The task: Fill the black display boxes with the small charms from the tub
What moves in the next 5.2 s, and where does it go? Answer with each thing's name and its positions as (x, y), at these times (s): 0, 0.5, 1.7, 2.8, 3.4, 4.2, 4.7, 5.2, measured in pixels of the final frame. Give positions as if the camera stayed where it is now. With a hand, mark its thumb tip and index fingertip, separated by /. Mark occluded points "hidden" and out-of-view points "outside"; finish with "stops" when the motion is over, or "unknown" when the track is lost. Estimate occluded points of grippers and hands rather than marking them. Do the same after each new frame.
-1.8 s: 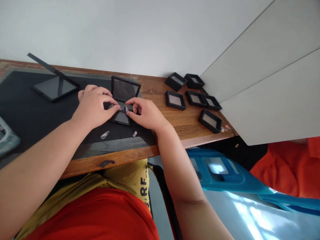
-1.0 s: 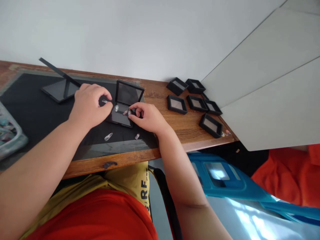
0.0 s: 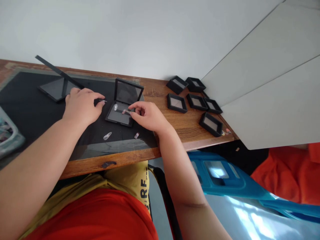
small pink nail charm: (137, 135) (137, 135) hidden (137, 133) (138, 134) (140, 131) stops
silver-white nail charm: (105, 101) (104, 97) (120, 106) (119, 110) stops
left hand: (107, 101)/(105, 99) (103, 96)/(104, 99) (120, 103)/(124, 103) (110, 89)/(110, 94) (113, 93)/(112, 98) (114, 94)/(111, 101) stops
right hand: (133, 114)/(128, 111) (134, 112)/(126, 112) (131, 111)/(129, 107) (135, 139)/(134, 133) (138, 140)/(137, 135) (142, 135)/(143, 131) (139, 135)/(134, 128) (141, 138)/(135, 130)

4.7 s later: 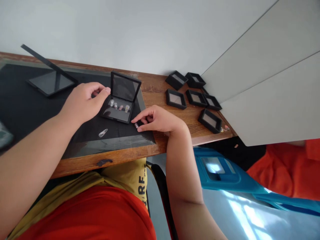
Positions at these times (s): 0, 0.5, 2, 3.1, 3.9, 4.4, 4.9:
small pink nail charm: (137, 125) (137, 128) (124, 109) (129, 107) hidden hidden hidden
left hand: (110, 90)/(107, 97) (109, 90)/(109, 97) (110, 101)/(107, 97) (112, 103)/(113, 99) (121, 106)/(115, 99) stops
right hand: (136, 132)/(131, 125) (139, 135)/(132, 126) (122, 112)/(123, 103) (128, 110)/(130, 97) (122, 106)/(128, 97) (121, 110)/(127, 98) (121, 110)/(126, 98)

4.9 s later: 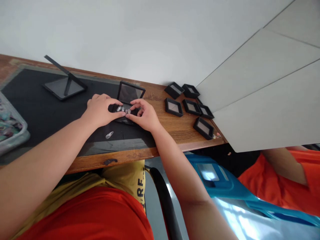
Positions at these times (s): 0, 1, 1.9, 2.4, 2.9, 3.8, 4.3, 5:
left hand: (124, 112)/(120, 105) (118, 112)/(119, 103) (119, 107)/(120, 104) (123, 111)/(121, 102) (124, 108)/(121, 103) (118, 101)/(119, 99) (119, 103)/(119, 101) (113, 107)/(116, 102)
right hand: (126, 115)/(130, 104) (130, 117)/(135, 105) (129, 114)/(130, 107) (132, 112)/(131, 105) (130, 113)/(130, 107) (129, 114)/(125, 111) (127, 110)/(124, 109) (132, 110)/(134, 106)

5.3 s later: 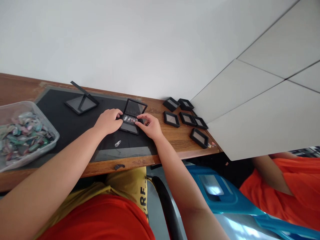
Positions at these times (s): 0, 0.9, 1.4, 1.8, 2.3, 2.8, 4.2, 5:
dark pink nail charm: hidden hidden hidden hidden hidden (115, 120) (137, 123) (134, 128)
left hand: (119, 120)/(122, 115) (122, 120)/(121, 113) (125, 123)/(116, 99) (26, 141)/(39, 132) (27, 124)/(34, 130) (111, 118)/(110, 120) (140, 123)/(135, 121) (127, 117)/(126, 117)
right hand: (135, 122)/(137, 118) (141, 112)/(143, 107) (148, 111)/(149, 108) (148, 110)/(148, 108) (149, 110)/(152, 106) (149, 112)/(149, 109) (137, 123)/(137, 121) (134, 127)/(134, 128)

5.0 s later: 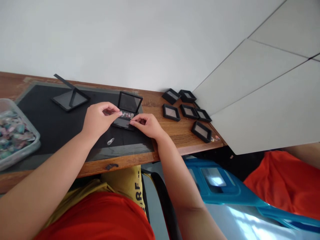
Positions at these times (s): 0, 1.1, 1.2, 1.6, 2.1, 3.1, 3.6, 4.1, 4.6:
left hand: (121, 112)/(119, 112) (119, 116)/(117, 117) (119, 117)/(116, 118) (115, 118)/(118, 120) (116, 117)/(120, 117) (118, 120)/(121, 121) (118, 121)/(121, 123) (125, 124)/(123, 124) (123, 122)/(121, 125)
right hand: (129, 122)/(130, 124) (129, 124)/(132, 121) (125, 131)/(129, 124) (128, 127)/(130, 126) (132, 123)/(130, 123) (130, 123)/(130, 124) (131, 123)/(131, 121) (130, 123)/(130, 122) (127, 126)/(126, 125)

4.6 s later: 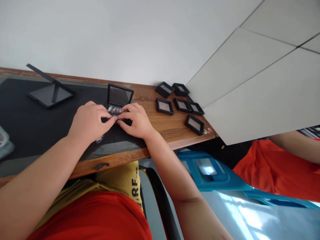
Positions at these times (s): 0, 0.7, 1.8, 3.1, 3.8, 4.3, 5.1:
left hand: (114, 117)/(112, 120) (108, 114)/(107, 116) (112, 117)/(113, 119) (99, 117)/(98, 119) (122, 117)/(115, 123) (116, 110)/(112, 114) (106, 106)/(105, 107)
right hand: (118, 121)/(117, 120) (118, 120)/(115, 118) (118, 116)/(117, 110) (125, 113)/(123, 111) (115, 121)/(113, 110) (116, 118)/(117, 112) (115, 120)/(116, 115)

